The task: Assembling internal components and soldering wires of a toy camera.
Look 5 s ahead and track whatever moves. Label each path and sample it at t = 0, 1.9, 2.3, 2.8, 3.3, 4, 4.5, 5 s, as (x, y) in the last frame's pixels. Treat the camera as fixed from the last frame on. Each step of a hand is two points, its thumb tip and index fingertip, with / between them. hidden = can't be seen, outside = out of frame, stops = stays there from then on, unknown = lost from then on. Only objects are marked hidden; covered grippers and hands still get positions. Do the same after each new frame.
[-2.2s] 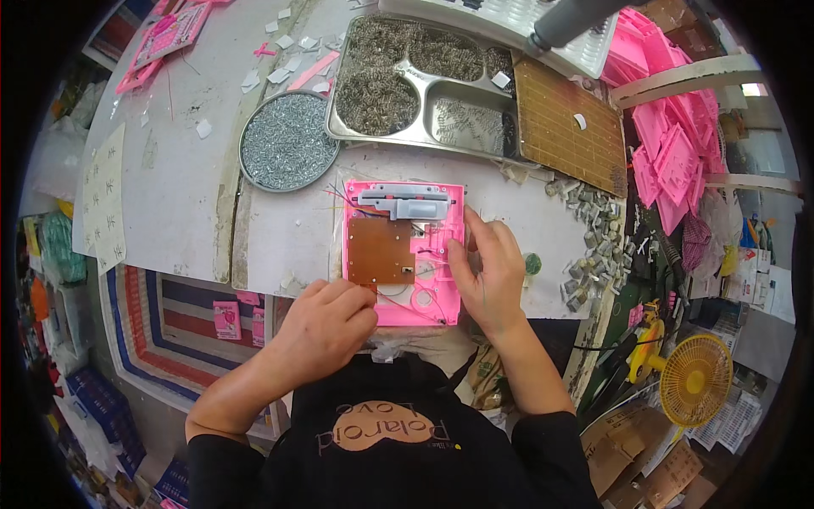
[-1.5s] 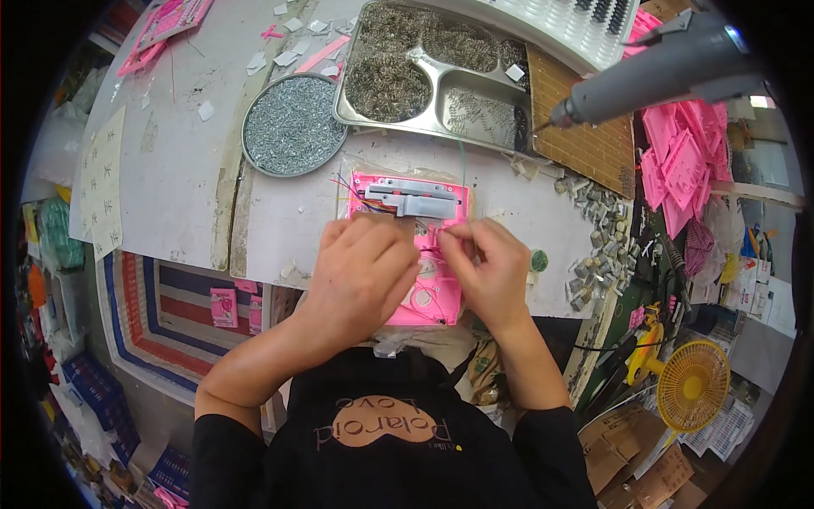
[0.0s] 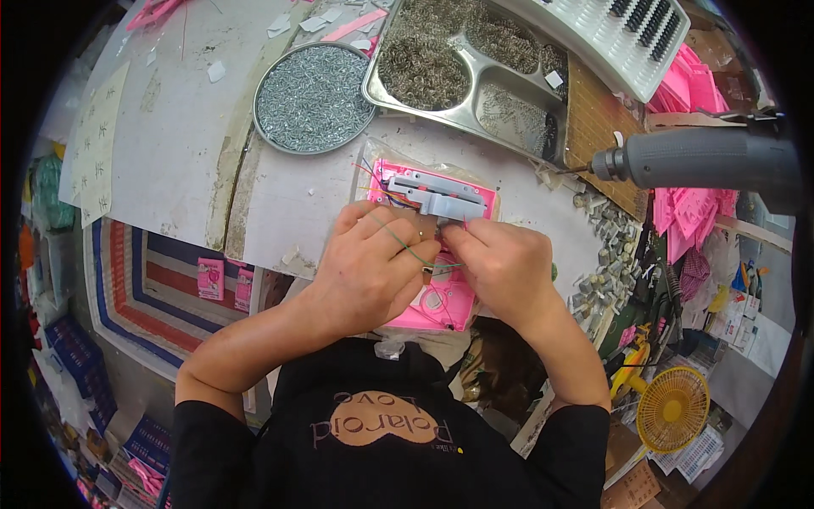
thin green wire: (404, 243) hidden hidden (427, 377) (342, 393) hidden hidden hidden
left hand: (415, 269)/(435, 249) (422, 261)/(437, 239) (413, 270)/(439, 245) (403, 311)/(440, 289) (365, 367)/(351, 351) (341, 328)/(343, 321) (350, 352)/(341, 335) (354, 326)/(356, 316)
right hand: (459, 250)/(452, 236) (463, 259)/(451, 227) (525, 317)/(512, 288) (420, 438)/(392, 418) (390, 352)/(400, 299) (369, 320)/(371, 303) (362, 326)/(373, 311) (620, 62)/(621, 55)

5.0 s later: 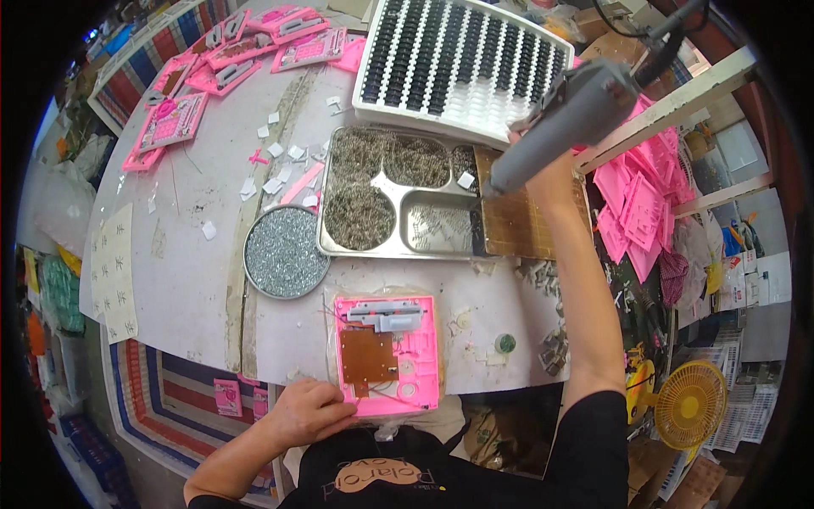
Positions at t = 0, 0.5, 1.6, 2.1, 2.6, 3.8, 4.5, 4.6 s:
white plastic slider piece: hidden hidden hidden (504, 317) (463, 387) (444, 373) (408, 366) (401, 364)
left hand: (352, 420)/(351, 411) (355, 419)/(352, 410) (344, 424)/(347, 411) (459, 237)/(454, 235) (386, 313)/(395, 294) (404, 360)/(401, 352) (391, 388)/(406, 374) (390, 388)/(403, 373)
right hand: (512, 134)/(511, 127) (533, 66)/(535, 64) (478, 285)/(485, 277) (508, 330)/(507, 323) (464, 404)/(471, 379) (455, 384)/(455, 364) (426, 376)/(420, 361) (424, 379)/(415, 362)

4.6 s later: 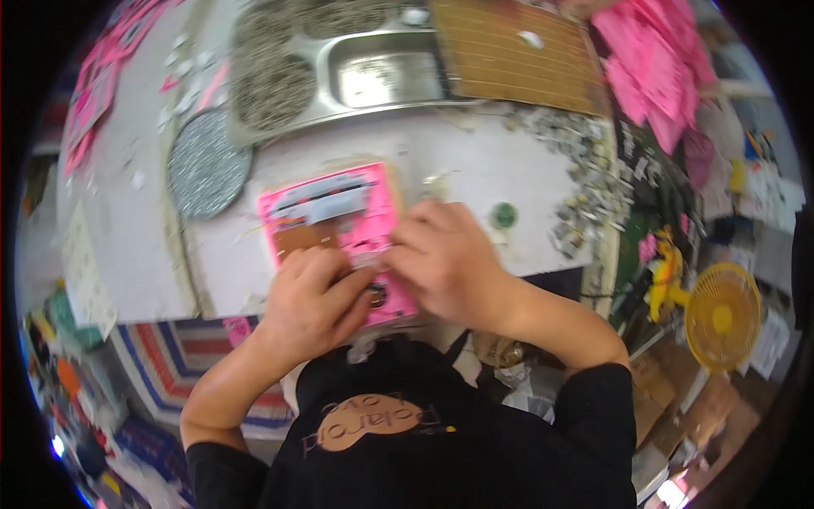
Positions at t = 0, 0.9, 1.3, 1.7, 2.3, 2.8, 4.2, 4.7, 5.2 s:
small silver motor: hidden (462, 274) (506, 289) (522, 290) (523, 288) (517, 288) (538, 240) (535, 239) (551, 240)
brown cardboard sheet: (519, 53) (519, 53) (519, 53) (519, 53) (519, 53) (519, 53) (486, 44) (511, 47) (488, 46)
left hand: (362, 295)/(371, 274) (463, 300)/(438, 284) (544, 188)/(520, 183) (574, 96)/(564, 87) (569, 85)/(563, 82) (568, 95)/(565, 85) (571, 94)/(567, 79) (593, 80)/(590, 70) (579, 74)/(573, 70)
right hand: (405, 277)/(387, 257) (464, 305)/(472, 266) (510, 311)/(502, 265) (521, 315)/(517, 263) (523, 312)/(521, 263) (519, 312)/(515, 262) (533, 263)/(542, 218) (528, 262)/(538, 220) (543, 264)/(553, 221)

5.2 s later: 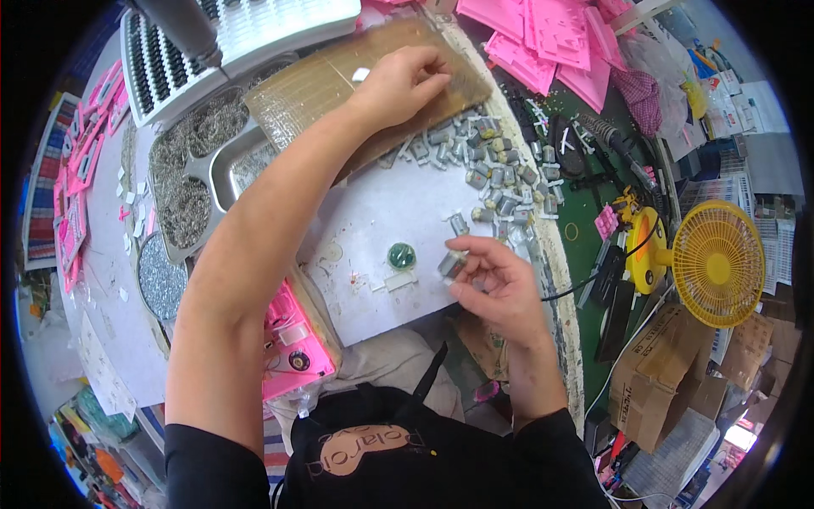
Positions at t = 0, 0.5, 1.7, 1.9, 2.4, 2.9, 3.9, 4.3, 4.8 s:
small silver motor: (452, 265) (416, 250) (330, 338) (328, 349) (324, 376) (323, 361) (299, 300) (281, 306) hidden
left hand: (441, 76)/(436, 73) (323, 341)/(330, 330) (325, 360)/(307, 328) (322, 364)/(301, 338) (316, 378)/(299, 369) (306, 376)/(281, 361) (259, 346)/(250, 342) (269, 351)/(257, 347) (252, 316)/(243, 291)
right hand: (450, 291)/(448, 244) (430, 264)/(408, 236) (339, 360)/(318, 316) (348, 362)/(319, 331) (340, 376)/(314, 372) (349, 367)/(315, 365) (313, 307)/(294, 288) (300, 312)/(276, 301) (274, 300)/(270, 292)

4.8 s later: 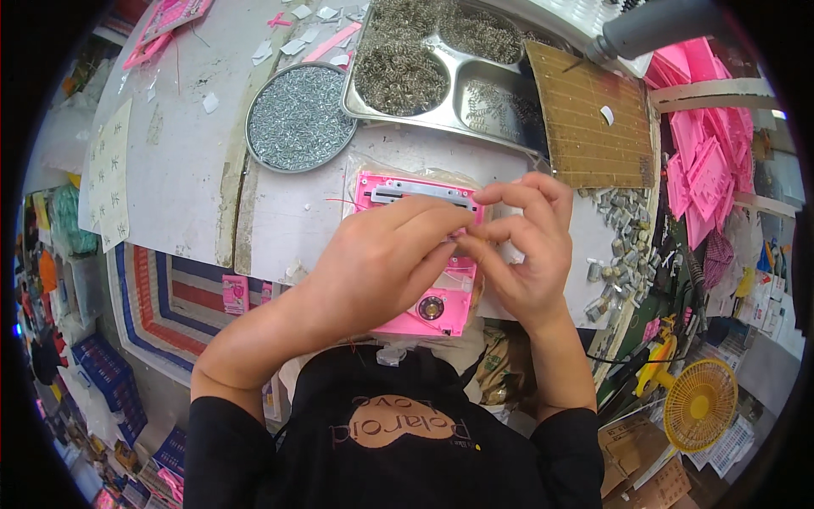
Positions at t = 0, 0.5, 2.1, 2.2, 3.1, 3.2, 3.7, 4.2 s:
black soldering iron: hidden hidden (617, 324) (579, 315) (524, 327) (524, 328) (534, 330) (541, 331)
left hand: (444, 241)/(468, 215) (435, 243)/(440, 243) (435, 263)/(438, 255) (439, 260)/(441, 252) (434, 260)/(436, 252) stops
right hand: (462, 238)/(477, 231) (458, 247)/(476, 234) (646, 363)/(643, 336) (580, 337)/(583, 311) (504, 332)/(524, 315) (504, 334)/(526, 319) (516, 337)/(538, 322) (523, 339)/(546, 326)

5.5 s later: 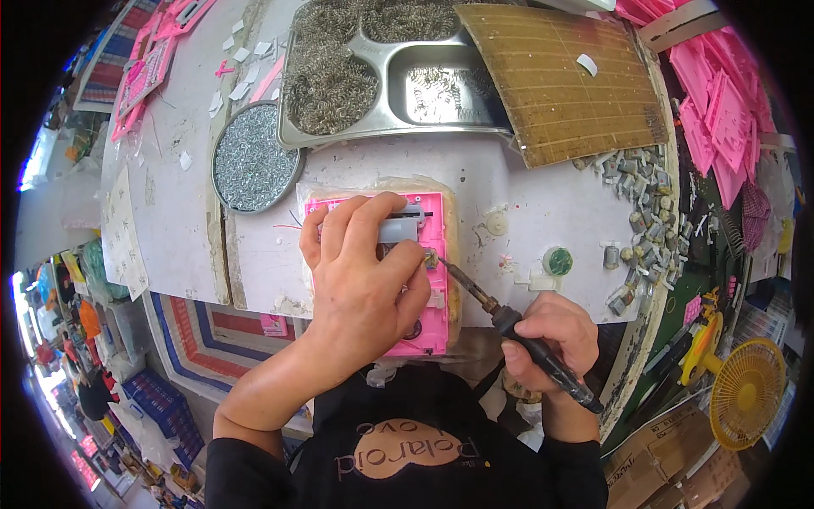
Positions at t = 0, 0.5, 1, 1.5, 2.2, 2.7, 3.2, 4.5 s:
black soldering iron: (519, 331) (510, 326) (521, 330) (525, 334) (535, 310) (409, 220) (420, 248) (458, 322)
left hand: (411, 270)/(408, 261) (415, 270)/(411, 260) (416, 271)/(410, 263) (419, 272)/(413, 266) (322, 255)/(316, 246) (374, 254)/(376, 246) (368, 260)/(362, 253) (369, 252)/(356, 252)
right hand: (498, 338)/(521, 325) (490, 331)/(510, 318) (500, 336)/(523, 323) (504, 339)/(527, 328) (515, 334)/(548, 304) (382, 246)/(376, 177) (402, 264)/(382, 228) (449, 325)/(443, 317)

